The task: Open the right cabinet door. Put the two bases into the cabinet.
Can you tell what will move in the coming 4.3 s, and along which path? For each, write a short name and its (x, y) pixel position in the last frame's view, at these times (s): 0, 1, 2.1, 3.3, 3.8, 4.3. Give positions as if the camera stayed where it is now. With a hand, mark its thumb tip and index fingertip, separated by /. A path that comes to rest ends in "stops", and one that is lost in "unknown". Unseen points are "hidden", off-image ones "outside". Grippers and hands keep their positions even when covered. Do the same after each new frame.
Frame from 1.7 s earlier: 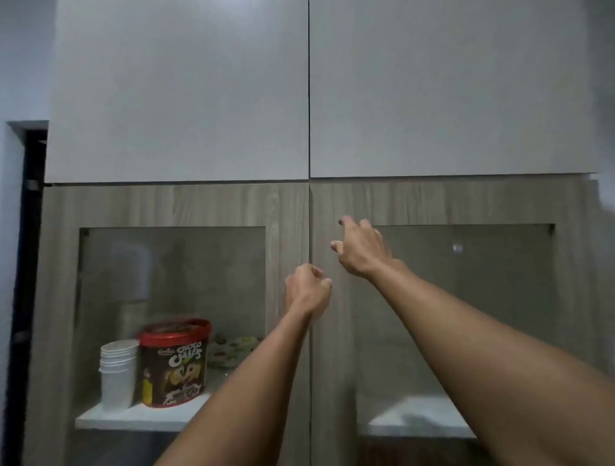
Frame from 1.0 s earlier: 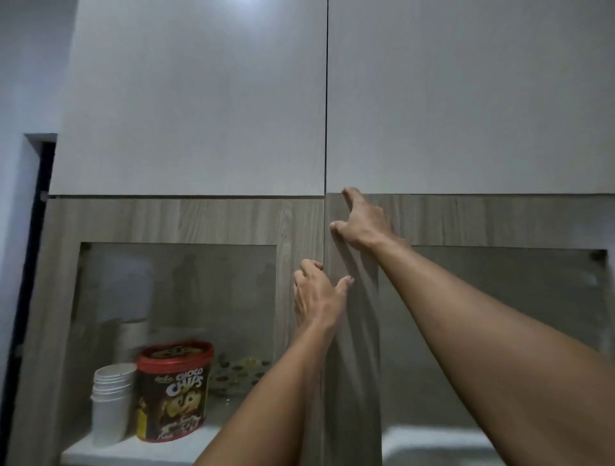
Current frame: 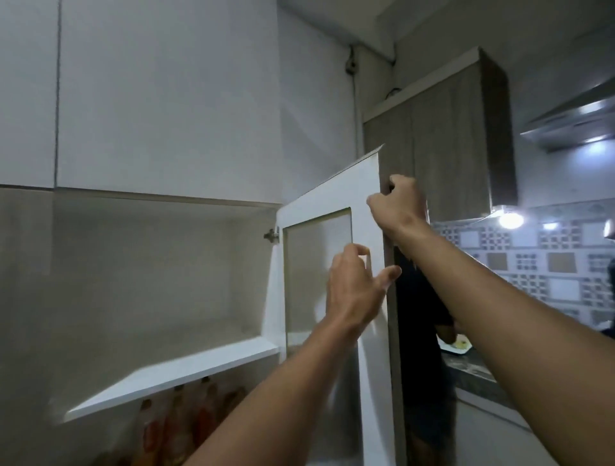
wood-framed glass cabinet door: (332, 346) (380, 335) hidden hidden hidden hidden
round black kettle base: hidden hidden outside outside outside (26, 436)
left hand: (399, 263)/(370, 247) (430, 281)/(437, 273) outside unknown
right hand: (379, 202)/(382, 202) (462, 241)/(474, 217) outside outside outside outside/(23, 425)

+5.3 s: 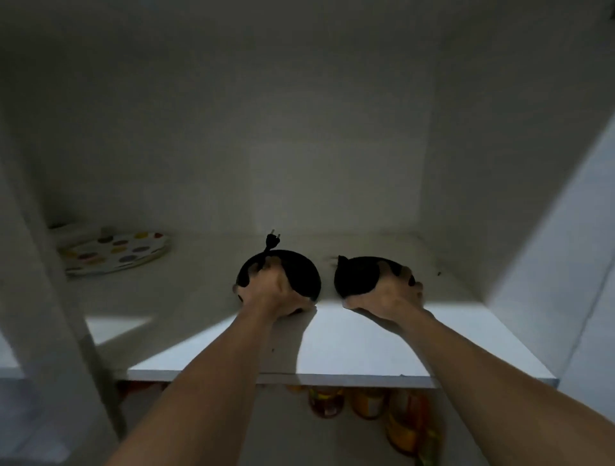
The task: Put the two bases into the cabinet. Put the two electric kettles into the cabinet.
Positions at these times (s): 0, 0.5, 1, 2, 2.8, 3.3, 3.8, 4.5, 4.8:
steel electric kettle: hidden hidden hidden hidden hidden hidden (266, 237) (282, 223) (282, 224)
steel electric kettle: hidden hidden hidden hidden hidden outside (436, 234) (365, 222) (365, 226)
left hand: (321, 304)/(279, 262) (319, 297)/(275, 257) (88, 452)/(16, 383) unknown
right hand: (338, 303)/(377, 265) (336, 291)/(376, 256) (137, 419)/(206, 338) unknown

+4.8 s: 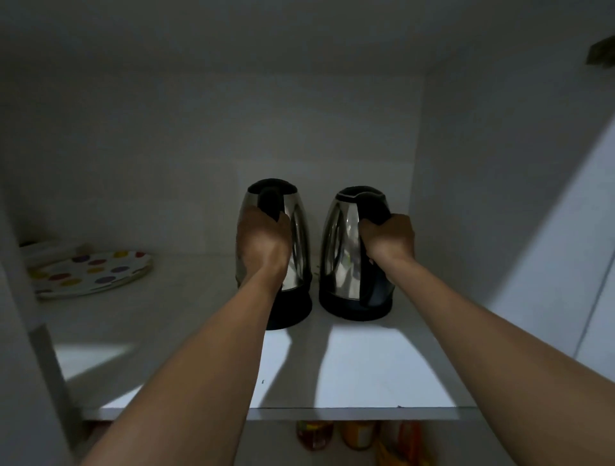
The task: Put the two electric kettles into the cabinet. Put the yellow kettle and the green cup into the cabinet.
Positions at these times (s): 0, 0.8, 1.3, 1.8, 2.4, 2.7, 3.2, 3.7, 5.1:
round black kettle base: (285, 316) (282, 317) (303, 286) (301, 274) (291, 275) stops
round black kettle base: (356, 308) (351, 309) (359, 287) (355, 274) (360, 275) stops
steel electric kettle: (274, 245) (270, 253) (294, 234) (294, 226) (288, 229) stops
steel electric kettle: (357, 248) (362, 250) (367, 235) (364, 229) stops
left hand: (279, 208)/(262, 217) (288, 298)/(261, 289) (304, 270)/(283, 263) (307, 260)/(289, 258) (285, 251)/(265, 229) (217, 301)/(171, 252) unknown
right hand: (364, 222)/(367, 233) (356, 297)/(374, 289) (361, 273)/(381, 260) (355, 264)/(376, 252) (343, 254)/(369, 225) (269, 292)/(297, 241) unknown

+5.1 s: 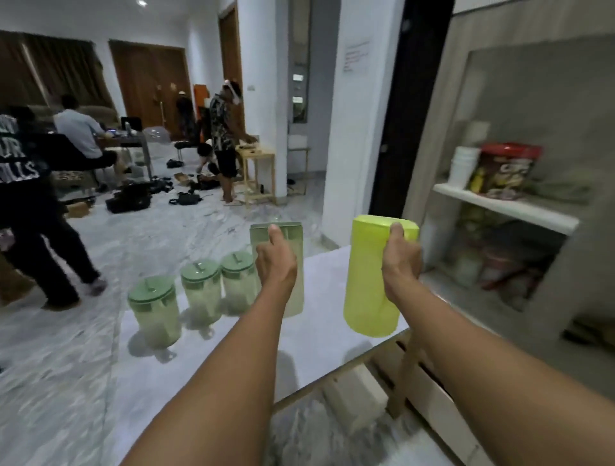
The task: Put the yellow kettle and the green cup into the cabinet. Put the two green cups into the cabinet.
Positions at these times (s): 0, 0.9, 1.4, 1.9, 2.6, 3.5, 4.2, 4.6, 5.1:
yellow plastic pitcher: (379, 276) outside outside outside outside stops
green lidded cup: (279, 267) outside outside outside outside stops
green lidded cup: (156, 311) (156, 311) (156, 311) (156, 311) (156, 311) (156, 311) (156, 311) (161, 305) (152, 288)
green lidded cup: (203, 291) (203, 291) (203, 291) (203, 291) (203, 291) (203, 291) (203, 291) (210, 285) (207, 274)
left hand: (269, 222)/(280, 246) outside outside outside outside (505, 172)/(480, 156) (184, 279)/(163, 277) (176, 290)/(157, 315) (155, 263)/(165, 277)
right hand: (398, 223)/(384, 243) outside outside outside outside (529, 171)/(531, 169) (224, 274)/(235, 272) (198, 286)/(213, 293) (193, 260)/(202, 272)

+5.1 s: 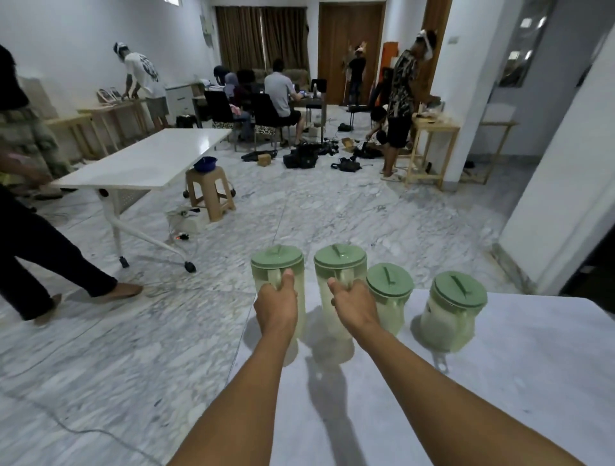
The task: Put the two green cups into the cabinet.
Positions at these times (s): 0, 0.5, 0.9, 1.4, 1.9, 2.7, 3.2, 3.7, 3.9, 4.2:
green lidded cup: (279, 286) (437, 259) hidden hidden hidden hidden hidden hidden hidden hidden
green lidded cup: (341, 285) outside hidden hidden hidden hidden hidden hidden hidden hidden
left hand: (286, 267)/(291, 289) (521, 231)/(510, 266) unknown
right hand: (328, 275)/(336, 289) outside unknown

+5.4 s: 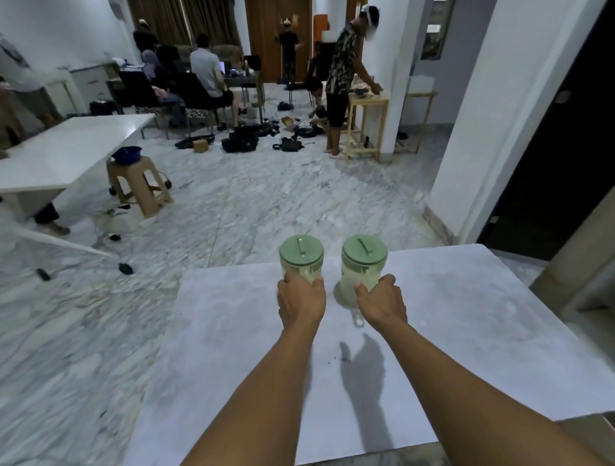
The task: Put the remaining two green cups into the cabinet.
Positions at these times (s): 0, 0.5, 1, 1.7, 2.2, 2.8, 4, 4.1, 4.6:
green lidded cup: (302, 266) (299, 267) (348, 239) outside hidden hidden hidden hidden hidden
green lidded cup: (363, 268) (363, 266) (413, 267) hidden hidden hidden hidden hidden hidden
left hand: (318, 276)/(295, 278) (317, 270)/(308, 281) (360, 206)/(356, 227) unknown
right hand: (357, 281)/(381, 284) (357, 274)/(368, 283) (418, 247)/(413, 258) unknown

